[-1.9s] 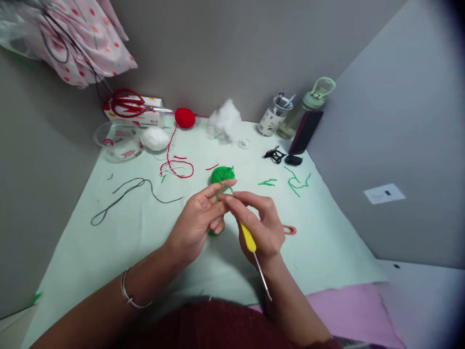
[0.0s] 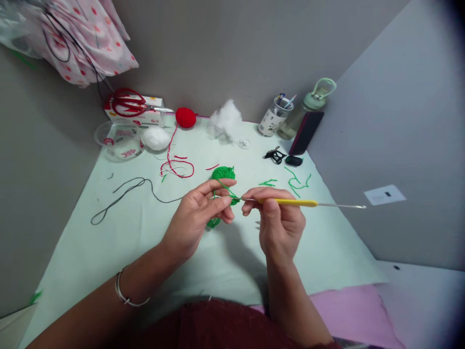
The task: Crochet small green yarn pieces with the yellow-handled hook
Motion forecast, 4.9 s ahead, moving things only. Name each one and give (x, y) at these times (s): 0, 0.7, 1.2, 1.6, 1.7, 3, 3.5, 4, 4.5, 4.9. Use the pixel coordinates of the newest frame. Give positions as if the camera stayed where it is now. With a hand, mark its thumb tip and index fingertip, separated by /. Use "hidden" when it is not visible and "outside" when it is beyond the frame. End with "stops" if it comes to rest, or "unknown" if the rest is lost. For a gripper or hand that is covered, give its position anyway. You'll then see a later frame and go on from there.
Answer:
yellow-handled crochet hook: (294, 203) (256, 241) (263, 228) (277, 203) (280, 204) (293, 201) (298, 216) (277, 242) (257, 245) (279, 206)
left hand: (235, 195)/(237, 185) (236, 195)/(237, 182) (241, 199)/(239, 182) (239, 198)/(239, 186) (239, 198)/(239, 184) (238, 199)/(234, 179) (239, 200)/(234, 180) (238, 204)/(231, 176) (236, 194)/(239, 185) (240, 200)/(239, 181)
right hand: (269, 198)/(256, 198) (242, 209)/(234, 202) (243, 206)/(234, 197) (254, 197)/(246, 194) (252, 197)/(243, 193) (269, 197)/(255, 196) (267, 207)/(255, 200) (250, 216)/(239, 209) (240, 213)/(232, 204) (255, 198)/(244, 194)

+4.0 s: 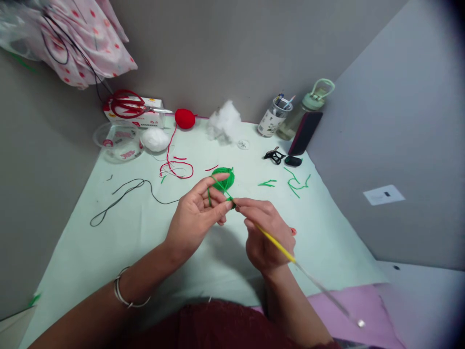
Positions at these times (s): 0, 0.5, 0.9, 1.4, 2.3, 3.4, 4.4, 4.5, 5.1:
yellow-handled crochet hook: (276, 243) (256, 247) (278, 207) (276, 196) (246, 221) (217, 222) (208, 234) stops
small green crochet piece with yarn ring: (232, 204) (229, 211) (234, 203) (229, 210) (228, 223) (215, 203) (214, 205) (213, 206) (213, 210)
left hand: (237, 205)/(230, 177) (235, 196)/(238, 186) (239, 201)/(238, 182) (233, 197)/(236, 186) (230, 204)/(226, 207) (218, 205)/(215, 203) (216, 207)/(214, 206) (216, 206)/(214, 206) (216, 213)/(211, 210)
right hand: (248, 218)/(238, 210) (239, 214)/(231, 206) (254, 199)/(243, 196) (260, 193)/(247, 193) (238, 214)/(233, 219) (219, 206)/(217, 213) (219, 202)/(218, 208) (219, 201)/(218, 208) (220, 201)/(222, 209)

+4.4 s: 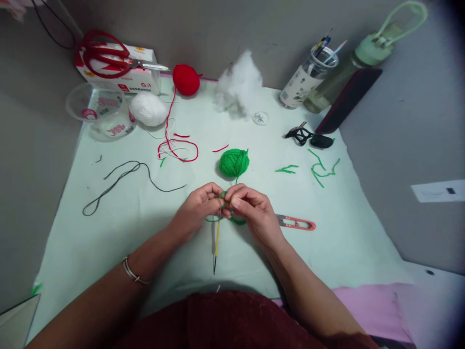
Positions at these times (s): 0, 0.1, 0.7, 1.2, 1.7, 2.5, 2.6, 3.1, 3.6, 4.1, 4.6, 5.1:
yellow-handled crochet hook: (217, 238) (217, 238) (215, 238) (220, 234) (220, 239) (200, 238) (202, 233) (202, 234) (202, 235) (189, 256) (198, 238) (205, 235)
small green crochet piece with yarn ring: (224, 201) (224, 202) (223, 206) (221, 202) (222, 205) (220, 204) (219, 205) (221, 207) (219, 206) (216, 210) (218, 206) (222, 206)
left hand: (227, 202)/(224, 200) (227, 202)/(224, 201) (226, 210)/(220, 204) (226, 204)/(216, 197) (223, 211)/(216, 196) (219, 207)/(216, 191) (219, 210)/(217, 191) (220, 210)/(221, 194) (220, 208)/(221, 198) (221, 213)/(218, 207) (219, 210)/(215, 204) (223, 208)/(219, 197)
right hand: (231, 200)/(230, 206) (232, 199)/(230, 206) (233, 197)/(234, 207) (233, 195)/(236, 204) (234, 197)/(237, 206) (232, 199)/(235, 210) (231, 200)/(234, 211) (229, 206)/(231, 216) (232, 199)/(237, 209) (226, 205)/(231, 217) (232, 204)/(234, 214) (227, 210)/(229, 224)

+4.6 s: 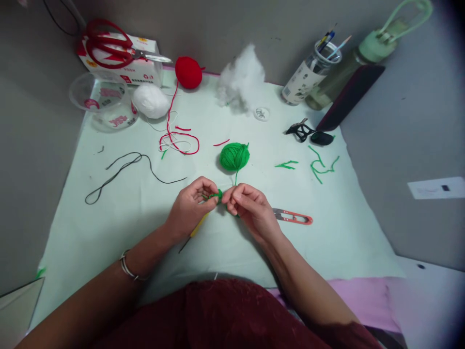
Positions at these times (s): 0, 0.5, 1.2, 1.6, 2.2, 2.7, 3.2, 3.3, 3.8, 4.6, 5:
yellow-handled crochet hook: (198, 226) (205, 223) (218, 223) (221, 231) (235, 233) (233, 231) (232, 230) (231, 228) (231, 230) (231, 231) (234, 234)
small green crochet piece with yarn ring: (219, 196) (222, 196) (225, 199) (226, 203) (230, 207) (223, 199) (223, 202) (223, 203) (223, 205) stops
left hand: (220, 200)/(216, 194) (223, 198)/(219, 188) (220, 194)/(222, 187) (226, 203)/(221, 199) (225, 204)/(231, 204) (225, 196)/(220, 199) stops
right hand: (232, 193)/(234, 204) (228, 200)/(229, 213) (233, 195)/(234, 205) (229, 194)/(228, 205) (228, 197)/(227, 203) (224, 204)/(216, 204) (226, 197)/(222, 200) (225, 196)/(222, 200) (222, 196)/(226, 196) (222, 197)/(229, 196) (222, 200)/(225, 200)

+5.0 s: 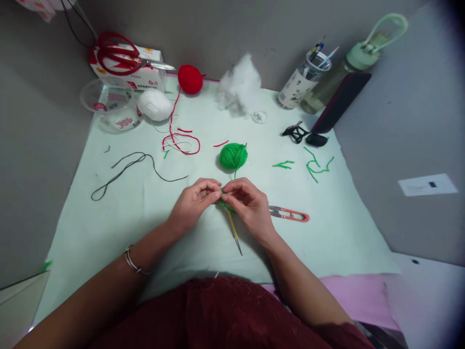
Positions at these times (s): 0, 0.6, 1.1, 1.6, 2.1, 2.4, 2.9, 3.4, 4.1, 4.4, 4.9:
yellow-handled crochet hook: (233, 226) (230, 220) (218, 223) (216, 221) (211, 223) (205, 223) stops
small green crochet piece with yarn ring: (225, 203) (222, 191) (223, 195) stops

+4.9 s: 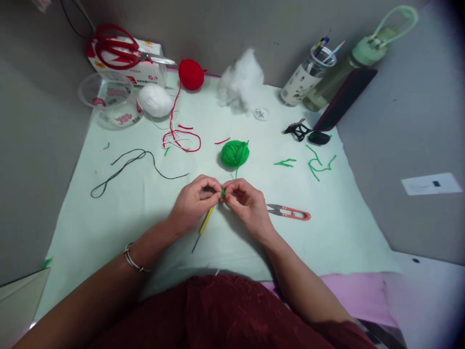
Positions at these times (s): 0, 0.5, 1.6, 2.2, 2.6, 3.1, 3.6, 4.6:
orange thread snips: (288, 211) (288, 211) (288, 211) (288, 211) (288, 211) (288, 211) (288, 211) (226, 203)
left hand: (223, 196)/(220, 194) (223, 196)/(220, 193) (222, 192)/(218, 191) (221, 195)/(216, 192) (225, 193)/(219, 190) (223, 199)/(214, 194) (220, 190)/(208, 190) (221, 192)/(210, 193)
right hand: (222, 194)/(226, 197) (222, 195)/(226, 197) (221, 197)/(224, 191) (223, 194)/(226, 199) (224, 194)/(228, 199) (226, 197)/(228, 204) (273, 206)/(265, 196) (234, 201)/(229, 199)

